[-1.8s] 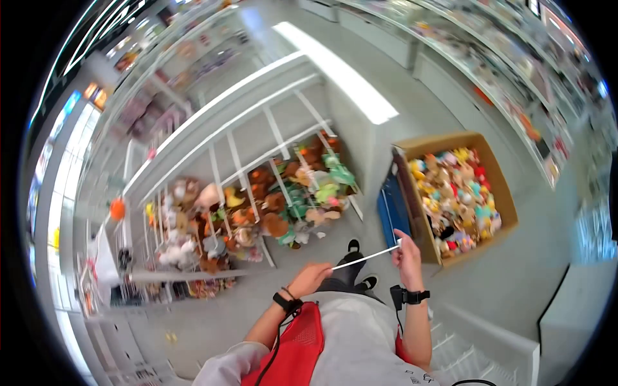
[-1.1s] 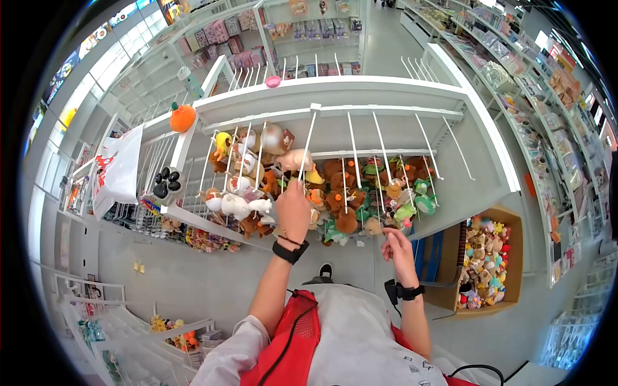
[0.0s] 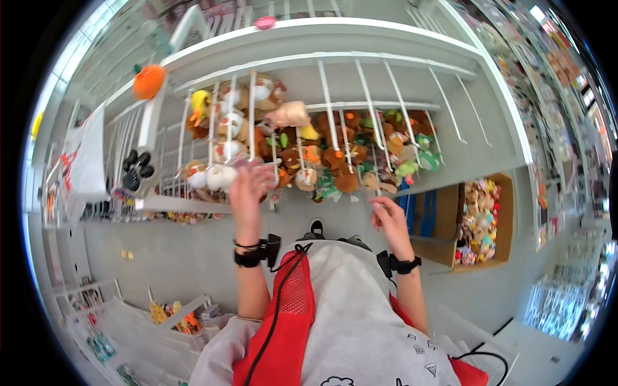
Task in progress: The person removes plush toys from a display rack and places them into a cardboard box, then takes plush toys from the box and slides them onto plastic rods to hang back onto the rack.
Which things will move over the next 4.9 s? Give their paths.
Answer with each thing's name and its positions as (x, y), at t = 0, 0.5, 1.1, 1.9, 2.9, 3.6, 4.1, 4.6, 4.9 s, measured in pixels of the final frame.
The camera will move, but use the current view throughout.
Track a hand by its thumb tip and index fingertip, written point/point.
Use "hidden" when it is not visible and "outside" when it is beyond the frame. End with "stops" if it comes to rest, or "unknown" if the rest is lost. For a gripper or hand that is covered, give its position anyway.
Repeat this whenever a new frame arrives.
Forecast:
white display hook: (252, 116) (255, 109) (264, 91) (521, 259) (478, 232) (283, 115) (291, 106) (291, 112) (291, 112)
tan and white plush toy: (267, 92) (267, 93) (259, 126) (484, 218) hidden hidden hidden hidden hidden
left hand: (242, 164)/(259, 158) (250, 130)/(262, 118) (211, 179)/(239, 150) (462, 206)/(466, 221) (441, 227)/(441, 221) (290, 163)/(302, 172) (292, 125)/(307, 117) (249, 164)/(270, 163) (220, 141)/(239, 137)
right hand: (375, 202)/(368, 200) (367, 207)/(360, 206) (383, 203)/(373, 200) (524, 287)/(521, 288) (503, 225)/(503, 229) (443, 170)/(440, 146) (438, 177)/(432, 158) (419, 183)/(416, 164) (396, 185)/(390, 169)

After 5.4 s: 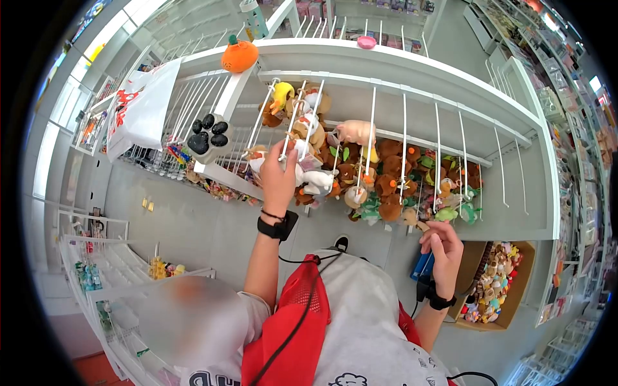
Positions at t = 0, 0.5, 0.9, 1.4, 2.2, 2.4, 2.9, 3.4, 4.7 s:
white display hook: (293, 120) (293, 119) (293, 111) (269, 140) (291, 282) (365, 313) (477, 331) (519, 329) (519, 341)
bunch of tan and white plush toys: (306, 140) (304, 140) (304, 140) (290, 155) (293, 273) (356, 308) (471, 327) (517, 325) (515, 339)
left hand: (292, 149)/(285, 137) (281, 157)/(279, 163) (288, 139)/(290, 151) (259, 186)/(264, 205) (248, 339)/(254, 347) (308, 355)/(300, 360) (467, 331)/(453, 331) (524, 309)/(528, 306) (528, 327)/(530, 330)
right hand: (432, 232)/(429, 221) (425, 236)/(423, 226) (421, 234)/(416, 225) (420, 239)/(417, 230) (423, 274)/(417, 267) (456, 290)/(444, 270) (498, 323)/(494, 324) (512, 355)/(514, 351) (505, 359)/(505, 359)

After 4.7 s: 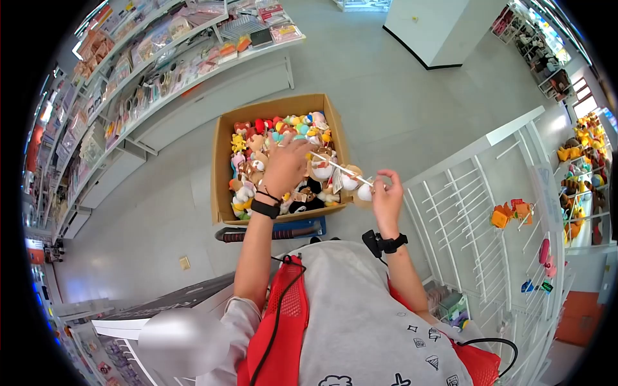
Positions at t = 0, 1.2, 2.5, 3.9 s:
white display hook: (342, 169) (338, 181) (453, 271) hidden
bunch of tan and white plush toys: (340, 178) (350, 199) hidden hidden
left hand: (311, 159)/(314, 150) (324, 178)/(328, 160) (428, 257)/(424, 258) outside
right hand: (378, 175)/(378, 169) (363, 182)/(365, 182) (473, 283)/(473, 280) outside

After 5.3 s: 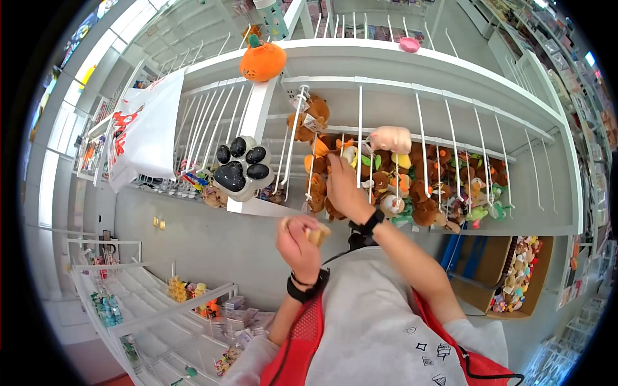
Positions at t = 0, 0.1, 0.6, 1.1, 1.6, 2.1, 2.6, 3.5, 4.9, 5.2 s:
tan and white plush keychain: (317, 234) (323, 249) (302, 275) (304, 253) (301, 248) (294, 253) (311, 276) (525, 293) hidden hidden
brown capybara plush keychain: (309, 118) (309, 118) (309, 118) (309, 118) (311, 107) (300, 206) (320, 256) (525, 294) hidden hidden
left hand: (293, 216)/(305, 220) (298, 233)/(309, 237) (274, 263)/(285, 268) (285, 237)/(298, 238) (273, 243)/(287, 245) (269, 242)/(282, 239) (300, 262)/(301, 252) (540, 282)/(535, 284) (452, 248)/(449, 247) (453, 243)/(451, 242)
right hand: (330, 174)/(331, 154) (320, 152)/(323, 133) (294, 159)/(298, 158) (295, 238)/(287, 229) (310, 105)/(315, 91) (292, 191)/(295, 187) (316, 257)/(316, 252) (570, 297)/(569, 291) (514, 204)/(508, 212) (519, 198)/(512, 205)

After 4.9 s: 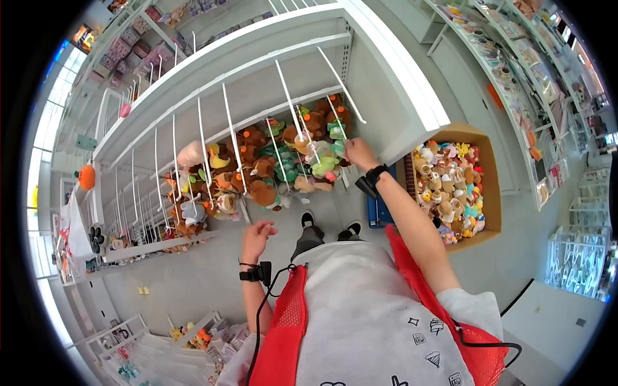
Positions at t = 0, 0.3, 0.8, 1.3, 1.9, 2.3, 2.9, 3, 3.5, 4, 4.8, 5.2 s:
white display hook: (337, 118) (335, 110) (344, 153) (402, 209) (460, 191) (451, 187) (443, 180) (448, 182) (460, 185) (449, 180) (370, 193) (339, 116)
mint green plush toy: (338, 145) (338, 137) (354, 186) (415, 222) (493, 208) hidden hidden hidden hidden hidden hidden hidden
brown capybara plush keychain: (338, 118) (335, 112) (346, 155) (403, 212) (447, 196) (453, 201) (450, 192) (465, 201) hidden hidden hidden hidden
brown capybara plush keychain: (330, 104) (325, 101) (327, 130) (387, 191) (430, 191) (435, 195) (432, 189) (427, 192) (435, 191) (483, 195) hidden hidden
left hand: (268, 223)/(272, 221) (266, 217)/(272, 215) (295, 158)/(295, 150) (391, 179)/(388, 181) (437, 172)/(432, 177) (441, 172)/(437, 177) (434, 169)/(429, 174) (427, 164)/(423, 170) (438, 169)/(433, 163) (428, 160)/(423, 154) (330, 171)/(323, 173) (311, 147)/(310, 155)
right hand: (344, 138)/(346, 149) (344, 128)/(343, 140) (370, 184)/(372, 200) (438, 232)/(439, 235) (507, 215)/(510, 207) (477, 197)/(479, 193) (467, 189)/(465, 189) (484, 191)/(483, 186) (438, 191)/(442, 180) (489, 194)/(493, 187) (396, 212)/(397, 214) (354, 140)/(353, 142)

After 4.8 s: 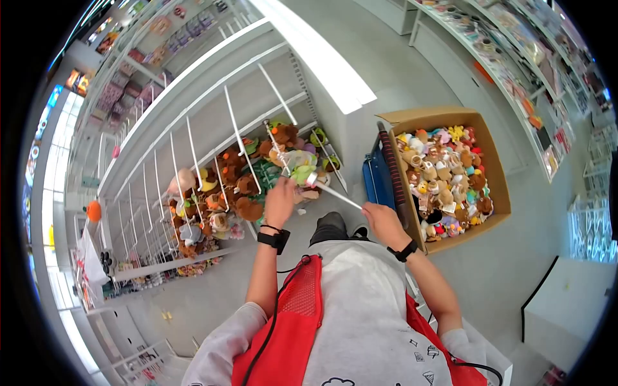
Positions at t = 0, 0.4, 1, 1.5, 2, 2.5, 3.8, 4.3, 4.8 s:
white display hook: (336, 194) (297, 123) (293, 119) (303, 133) stops
lime green plush toy: (303, 174) (303, 174) (303, 174) (297, 170) (309, 214) (440, 181) hidden hidden hidden
pink and white plush toy: hidden hidden hidden hidden hidden (299, 176) (433, 191) hidden hidden
small beaded plush keychain: hidden hidden hidden hidden hidden hidden hidden (290, 179) (297, 202)
left hand: (292, 179)/(288, 181) (278, 159)/(280, 166) (280, 158)/(285, 161) (277, 162)/(276, 159) (284, 166)/(284, 162) (299, 169)/(300, 172) (286, 181)/(291, 178) (288, 168)/(289, 169) (288, 187)/(295, 193)
right hand: (364, 210)/(366, 211) (312, 144)/(312, 146) (301, 138)/(303, 140) (279, 167)/(285, 156) (303, 177)/(305, 180) (463, 188)/(458, 184) (449, 193)/(437, 183) (428, 211)/(421, 206) (393, 198)/(386, 197)

